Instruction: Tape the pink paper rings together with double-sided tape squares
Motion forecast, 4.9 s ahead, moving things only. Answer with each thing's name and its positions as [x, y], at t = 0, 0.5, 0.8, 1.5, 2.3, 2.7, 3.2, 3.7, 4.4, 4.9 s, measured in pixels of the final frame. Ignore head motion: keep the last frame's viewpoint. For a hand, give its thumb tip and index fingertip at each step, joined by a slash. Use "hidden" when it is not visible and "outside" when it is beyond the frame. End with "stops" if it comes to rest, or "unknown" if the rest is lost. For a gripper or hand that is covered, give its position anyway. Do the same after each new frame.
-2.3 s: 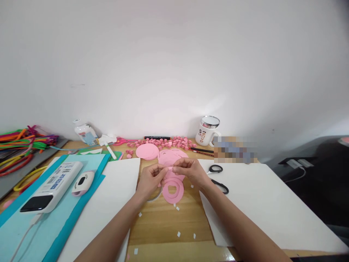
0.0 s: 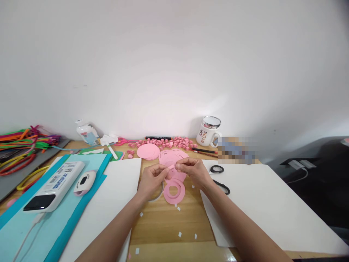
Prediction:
pink paper spiral strip: [173, 186] [173, 186] [174, 186] [173, 187] [173, 184] [172, 184] [172, 183] [171, 182] [172, 182] [174, 176]

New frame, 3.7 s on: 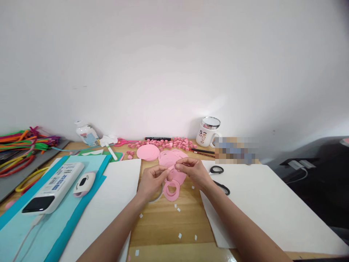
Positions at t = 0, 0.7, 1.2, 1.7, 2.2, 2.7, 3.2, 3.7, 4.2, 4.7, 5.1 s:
pink paper spiral strip: [171, 183] [172, 183] [174, 177] [174, 176] [175, 178] [175, 177] [174, 176] [175, 178] stops

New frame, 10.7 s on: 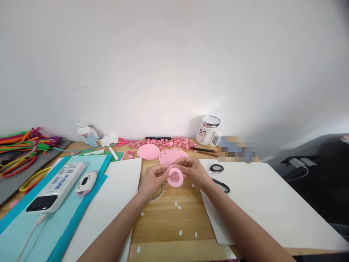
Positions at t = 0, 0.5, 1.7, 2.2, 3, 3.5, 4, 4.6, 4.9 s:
left hand: [174, 173]/[174, 169] [173, 172]/[173, 170] [172, 172]/[172, 171] [173, 173]/[173, 170] [173, 173]/[172, 171] [172, 171]/[173, 171] [172, 172]/[173, 171] [172, 174]/[172, 177] [172, 174]/[172, 176]
right hand: [177, 167]/[175, 166] [176, 167]/[173, 165] [175, 168]/[173, 165] [175, 168]/[172, 165] [175, 168]/[171, 166] [173, 169]/[171, 166] [173, 174]/[174, 169] [171, 181]/[174, 173] [170, 179]/[173, 173]

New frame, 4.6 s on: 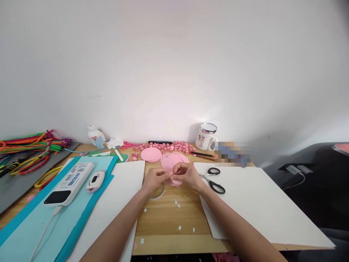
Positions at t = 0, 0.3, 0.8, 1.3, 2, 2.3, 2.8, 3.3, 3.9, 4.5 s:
pink paper spiral strip: [173, 175] [173, 175] [171, 172] [171, 172] [169, 170] [169, 170] [167, 168] [169, 170] [169, 170] [172, 169]
left hand: [173, 174]/[173, 177] [174, 174]/[174, 176] [171, 170]/[171, 171] [173, 174]/[168, 164] [173, 175]/[171, 167] [174, 174]/[173, 169] [166, 165]/[167, 166] [169, 168]/[171, 167] [168, 168]/[168, 164] [171, 168]/[171, 166]
right hand: [172, 181]/[175, 174] [171, 179]/[174, 174] [173, 173]/[174, 167] [173, 172]/[175, 166] [173, 171]/[172, 166] [172, 171]/[171, 166] [171, 171]/[173, 171] [171, 174]/[174, 172] [171, 174]/[174, 173] [175, 167]/[176, 163]

